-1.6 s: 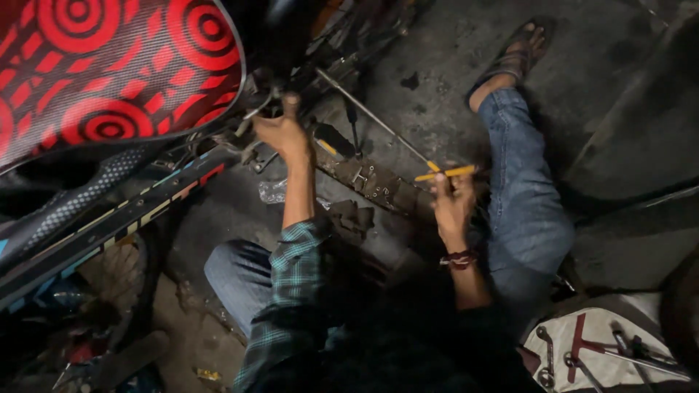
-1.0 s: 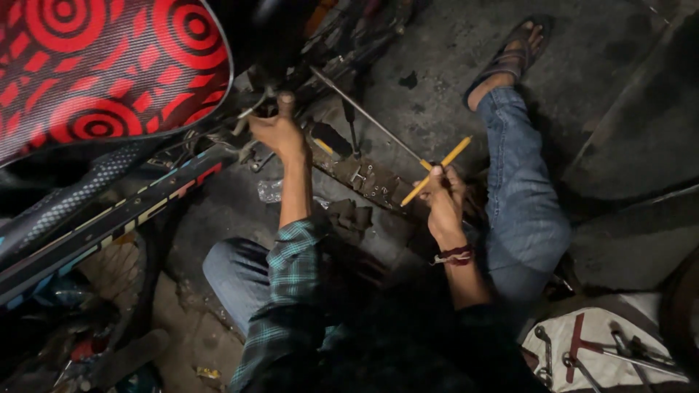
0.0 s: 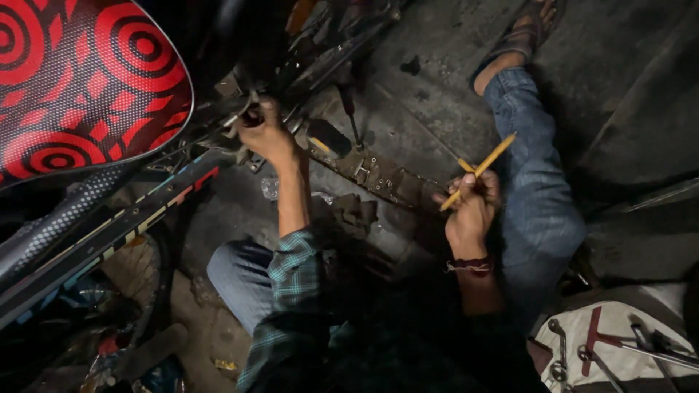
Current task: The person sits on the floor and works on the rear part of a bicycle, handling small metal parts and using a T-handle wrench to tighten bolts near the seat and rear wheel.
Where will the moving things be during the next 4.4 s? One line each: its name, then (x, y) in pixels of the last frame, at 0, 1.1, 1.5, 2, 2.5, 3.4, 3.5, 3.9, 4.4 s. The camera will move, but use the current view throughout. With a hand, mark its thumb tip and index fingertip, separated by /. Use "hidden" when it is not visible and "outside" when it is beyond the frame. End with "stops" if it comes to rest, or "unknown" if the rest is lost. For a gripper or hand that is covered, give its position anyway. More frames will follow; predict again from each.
yellow T-handle wrench: (431, 134) (419, 144) (389, 139) (385, 126) (379, 127) (382, 128) (384, 128) (382, 127) (386, 132)
left hand: (269, 96)/(259, 103) (278, 106)/(258, 99) (272, 99)/(256, 99) (269, 107)/(283, 76) (272, 110)/(288, 73) (261, 114)/(291, 91) (262, 115)/(296, 95) (278, 106)/(291, 80) (286, 62)/(295, 38)
right hand: (466, 175)/(471, 173) (477, 177)/(456, 178) (447, 160)/(424, 162) (440, 148)/(437, 158) (424, 154)/(417, 154) (410, 163)/(413, 143) stops

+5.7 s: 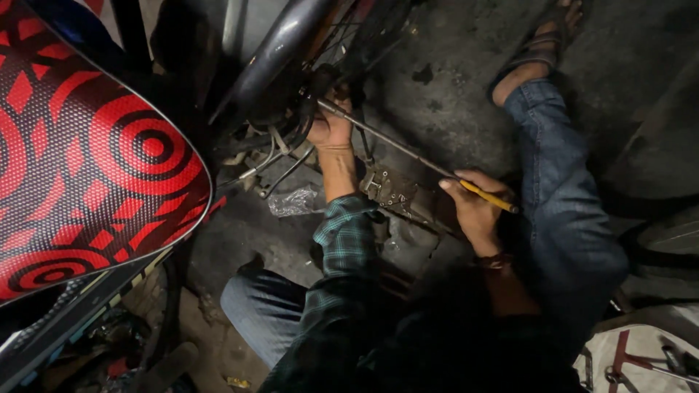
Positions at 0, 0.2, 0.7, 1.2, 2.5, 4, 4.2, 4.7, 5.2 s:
yellow T-handle wrench: (406, 150) (405, 150) (405, 151) (406, 151) (431, 149) (431, 161) (431, 159) (433, 162) (433, 168)
bicycle brake caliper: (273, 145) (273, 145) (273, 145) (273, 145) (273, 148) (259, 147) stops
left hand: (302, 98)/(309, 75) (303, 96)/(309, 74) (295, 99)/(309, 75) (298, 101)/(308, 77) (307, 147)/(259, 134) (286, 125)/(272, 123) (285, 127)/(270, 125) (288, 127)/(273, 124) (294, 126)/(272, 120)
right hand: (443, 181)/(454, 174) (444, 181)/(457, 173) (443, 180)/(453, 174) (452, 177)/(501, 160) (499, 178)/(490, 185) (495, 176)/(488, 181) (497, 174)/(488, 180) (493, 174)/(487, 183) (488, 174)/(481, 184)

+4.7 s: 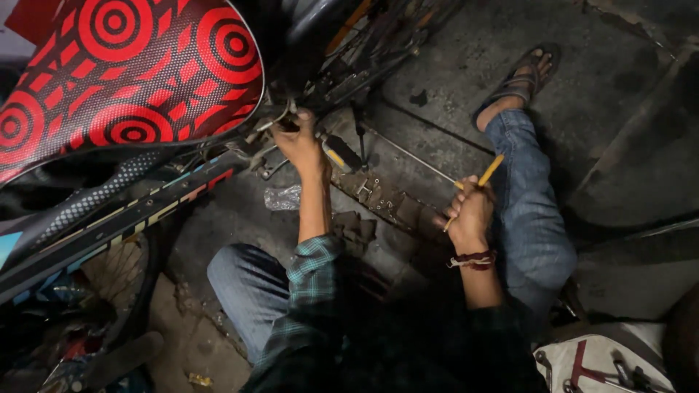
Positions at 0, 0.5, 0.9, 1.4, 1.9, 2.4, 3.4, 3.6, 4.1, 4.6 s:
yellow T-handle wrench: (421, 162) (421, 167) (428, 172) (425, 178) (429, 181) (431, 182) (434, 172) stops
bicycle brake caliper: (282, 114) (285, 114) (296, 112) (298, 109) (292, 106) (292, 107) (282, 112) stops
left hand: (303, 109)/(289, 106) (307, 108)/(289, 103) (317, 111)/(286, 103) (320, 109)/(292, 101) (314, 105)/(289, 104) (313, 102)/(286, 103) (308, 104)/(286, 99) (316, 111)/(281, 104) (310, 101)/(271, 99) (313, 108)/(275, 103)
right hand: (471, 176)/(465, 183) (467, 176)/(460, 184) (464, 180)/(463, 186) (459, 186)/(455, 187) (461, 190)/(457, 189) (467, 194)/(460, 188) (462, 176)/(456, 182) stops

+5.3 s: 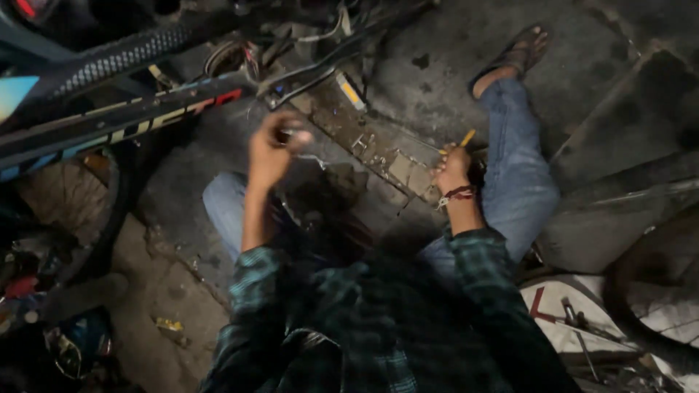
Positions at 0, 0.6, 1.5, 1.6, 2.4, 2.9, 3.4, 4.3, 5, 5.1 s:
yellow T-handle wrench: (421, 140) (329, 166) (294, 133) stops
left hand: (307, 138)/(295, 118) (239, 159)/(231, 155) (236, 158)/(231, 158) (238, 158)/(232, 158) (244, 155)/(240, 159) (254, 151)/(248, 156) (256, 147)/(252, 150) (254, 146)/(248, 151) stops
right hand: (454, 144)/(447, 148) (356, 168)/(349, 173) (346, 193)/(354, 197) (349, 204)/(356, 204) (358, 179)/(365, 179) (374, 169)/(365, 161) (365, 166)/(358, 152) (392, 153)/(391, 144) (363, 148)/(363, 141) (364, 153)/(367, 146)

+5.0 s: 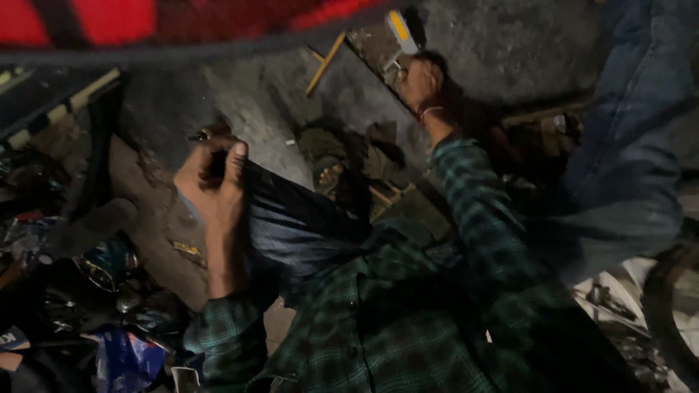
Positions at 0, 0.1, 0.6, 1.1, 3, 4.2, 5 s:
left hand: (242, 144)/(235, 146) (244, 142)/(235, 141) (241, 151)/(232, 152) (236, 163)/(226, 162) (248, 198)/(235, 185) (438, 31)/(438, 28) (395, 92)/(404, 87)
right hand: (399, 74)/(401, 62) (399, 79)/(406, 68) (388, 61)/(388, 47) (380, 66)/(382, 56) outside (486, 277)/(494, 261) (481, 273)/(482, 258)

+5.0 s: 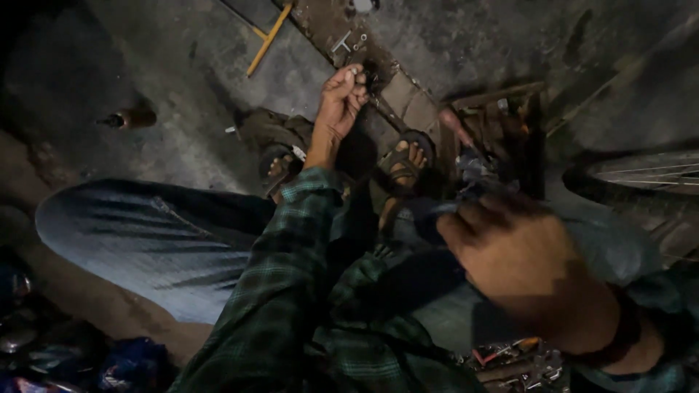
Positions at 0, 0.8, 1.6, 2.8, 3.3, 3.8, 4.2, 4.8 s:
small metal washer: hidden hidden hidden (349, 53) (355, 73) (358, 86) (362, 79) (383, 89)
small silver bolt: hidden hidden hidden hidden (405, 176) (403, 166) (415, 151) (436, 124)
left hand: (348, 73)/(357, 68) (319, 82)/(318, 77) (351, 64)/(351, 81) (349, 61)/(342, 48) (361, 89)/(346, 63) (371, 107)/(359, 69) (372, 94)/(367, 72) (367, 94)/(372, 89)
right hand: (459, 246)/(460, 229) (457, 246)/(460, 237) (439, 265)/(453, 248) (456, 238)/(433, 213) (400, 188)/(407, 164) (396, 177)/(404, 155) (410, 162)/(412, 151) (444, 132)/(438, 108)

